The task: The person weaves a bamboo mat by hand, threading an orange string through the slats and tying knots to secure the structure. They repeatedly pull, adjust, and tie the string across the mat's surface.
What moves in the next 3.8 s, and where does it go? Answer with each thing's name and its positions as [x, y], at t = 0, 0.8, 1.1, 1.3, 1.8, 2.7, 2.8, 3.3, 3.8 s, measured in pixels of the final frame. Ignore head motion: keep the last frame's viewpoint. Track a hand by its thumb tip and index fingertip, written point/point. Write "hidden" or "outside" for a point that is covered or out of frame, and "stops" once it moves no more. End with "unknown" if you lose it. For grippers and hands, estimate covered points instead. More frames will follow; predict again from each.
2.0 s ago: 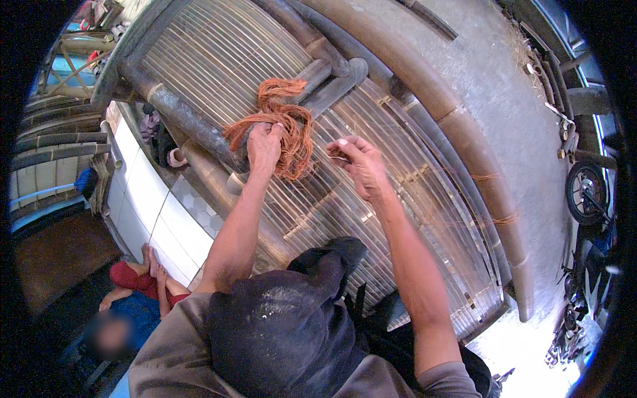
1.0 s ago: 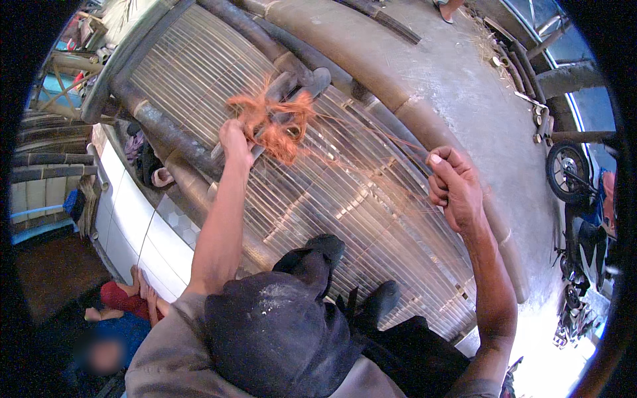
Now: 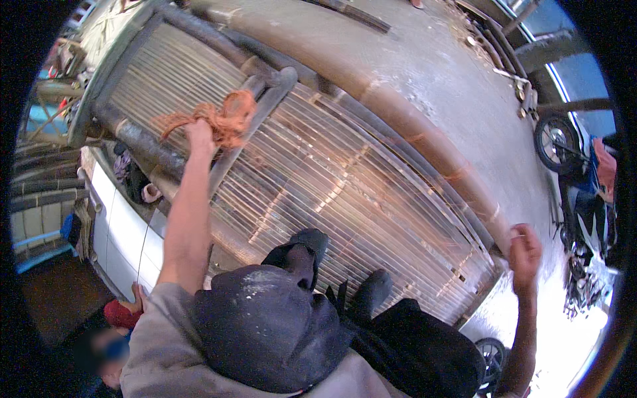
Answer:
bundle of orange string: [221, 119] [319, 210] stops
single strand of orange string: [438, 174] [496, 251] [512, 253] [498, 247] [459, 232] [454, 245] [444, 241] [453, 238] [470, 247]
left hand: [206, 119]/[206, 118] [483, 239]/[496, 205] [510, 258]/[500, 250] [503, 246]/[490, 239] [460, 170]/[445, 168] [462, 237]/[451, 227] [450, 211]/[438, 202] [431, 172]/[417, 168] [437, 173]/[412, 168]
right hand: [508, 236]/[505, 238] [500, 260]/[492, 259] [510, 258]/[502, 253] [498, 257]/[490, 253] [464, 292]/[462, 291] [447, 266]/[441, 256] [445, 272]/[440, 265] [464, 277]/[456, 275] [495, 292]/[484, 295]

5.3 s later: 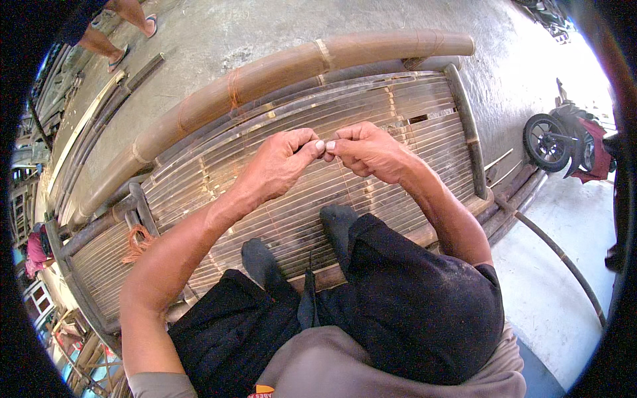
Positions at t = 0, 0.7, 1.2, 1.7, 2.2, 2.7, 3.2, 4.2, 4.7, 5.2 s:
single strand of orange string: [325, 146] [327, 167] [348, 172] [356, 168] [357, 155] [360, 155] [363, 151] [345, 161] stops
left hand: [323, 145]/[320, 158] [276, 165]/[272, 173] [344, 176]/[353, 158] [348, 168]/[348, 167] [333, 159]/[332, 164] [325, 158]/[328, 162] [324, 154]/[326, 157] [329, 155]/[332, 157] [332, 156]/[335, 160] [332, 160]/[335, 162]
right hand: [328, 146]/[330, 160] [380, 170]/[384, 175] [348, 177]/[350, 178] [363, 168]/[366, 169] [382, 151]/[382, 156] [395, 150]/[397, 149] [399, 151]/[402, 154] [361, 170]/[363, 173] [368, 164]/[372, 161] [364, 164]/[365, 159]

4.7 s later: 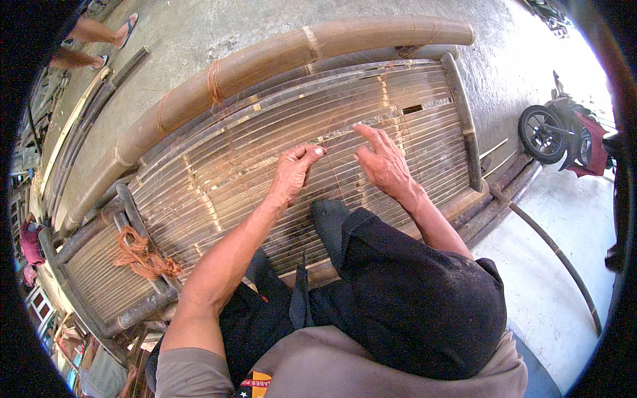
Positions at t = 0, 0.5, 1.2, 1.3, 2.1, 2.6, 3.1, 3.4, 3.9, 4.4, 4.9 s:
single strand of orange string: [333, 151] [338, 154] [354, 160] [354, 160] [349, 156] [359, 153] [361, 139] [367, 134] [359, 136] [357, 137] [362, 139]
left hand: [321, 149]/[325, 153] [322, 153]/[325, 155] [352, 163]/[347, 167] [353, 162]/[350, 167] [334, 169]/[331, 165] [357, 162]/[355, 151] [348, 144]/[349, 152] [349, 136]/[353, 146] [346, 131]/[351, 140] [350, 138]/[353, 142] [354, 142]/[354, 148]
right hand: [360, 157]/[364, 154] [355, 157]/[356, 153] [358, 160]/[369, 161] [358, 159]/[369, 162] [364, 148]/[367, 162] [360, 152]/[367, 165] [380, 124]/[374, 132] [390, 128]/[382, 127] [371, 143]/[376, 146] [366, 135]/[368, 139] [375, 130]/[371, 124]

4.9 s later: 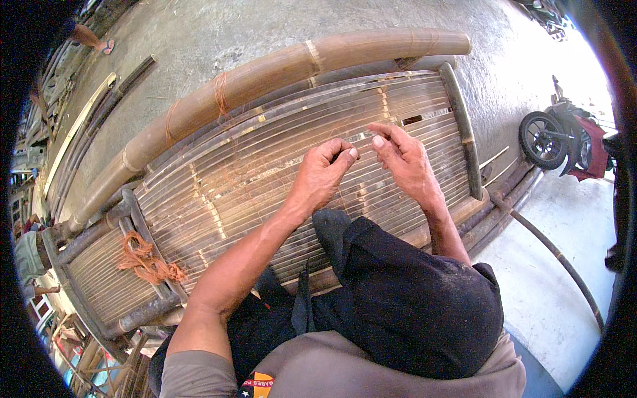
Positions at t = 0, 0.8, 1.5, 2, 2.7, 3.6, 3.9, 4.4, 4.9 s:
single strand of orange string: [362, 149] [358, 168] [379, 151] [396, 144] [453, 151] [475, 154] [472, 155] [469, 144] [460, 122]
left hand: [355, 152]/[354, 158] [355, 168]/[353, 172] [364, 159]/[358, 164] [384, 135]/[379, 138] [447, 138]/[442, 140] [469, 155]/[463, 157] [466, 154]/[460, 156] [466, 142]/[459, 143] [456, 120]/[452, 123]
right hand: [374, 140]/[371, 135] [364, 168]/[367, 170] [398, 136]/[405, 134] [411, 149]/[410, 153] [465, 165]/[469, 167] [486, 159]/[487, 159] [482, 162]/[484, 148] [474, 149]/[476, 148] [418, 147]/[425, 137]

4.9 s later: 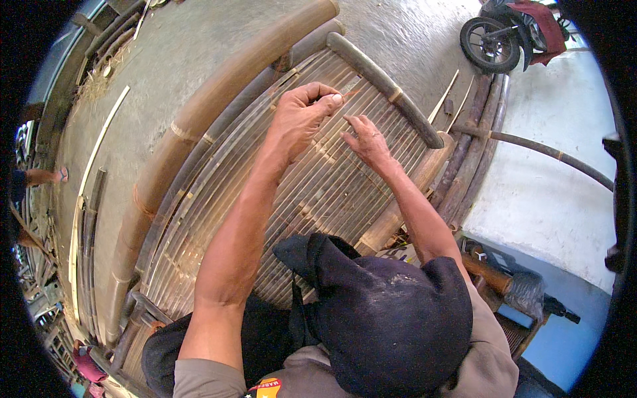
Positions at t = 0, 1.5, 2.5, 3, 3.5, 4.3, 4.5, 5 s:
single strand of orange string: [348, 97] [360, 167] [371, 145] [374, 143] [376, 141] [385, 135] [388, 134] [381, 138]
left hand: [340, 99]/[341, 102] [357, 156]/[355, 157] [364, 144]/[360, 147] [363, 139]/[361, 144] [364, 136]/[362, 141] [379, 137]/[376, 135] stops
right hand: [344, 134]/[347, 119] [363, 178]/[367, 184] [380, 146]/[383, 150] [387, 142]/[386, 147] [391, 139]/[387, 147] [394, 134]/[394, 141] [401, 131]/[399, 129] [389, 143]/[387, 133]

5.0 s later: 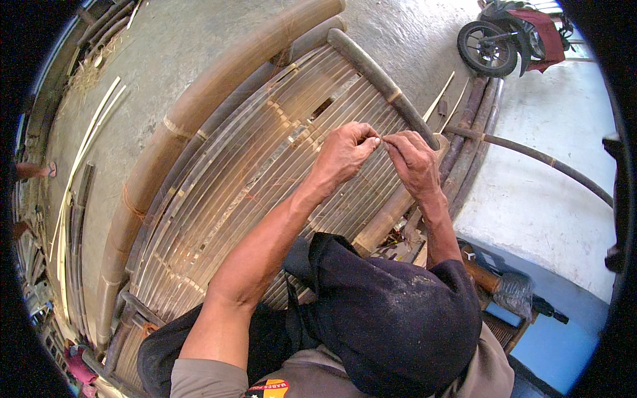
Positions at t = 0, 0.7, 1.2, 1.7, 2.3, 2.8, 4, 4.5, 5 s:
single strand of orange string: [381, 139] [374, 134] [352, 138] [350, 150] [350, 150] [351, 150] [347, 147] [348, 173] [356, 179]
left hand: [378, 141]/[373, 140] [363, 136]/[359, 140] [349, 136]/[349, 138] [350, 149]/[346, 154] [349, 147]/[348, 152] [348, 148]/[345, 144] [341, 147]/[340, 147] [339, 167]/[334, 156] [373, 198]/[366, 202]
right hand: [389, 146]/[388, 135] [388, 133]/[390, 132] [355, 147]/[360, 146] [356, 153]/[357, 148] [353, 154]/[352, 152] [354, 151]/[356, 152] [348, 150]/[352, 149] [354, 173]/[350, 177] [362, 155]/[351, 161]

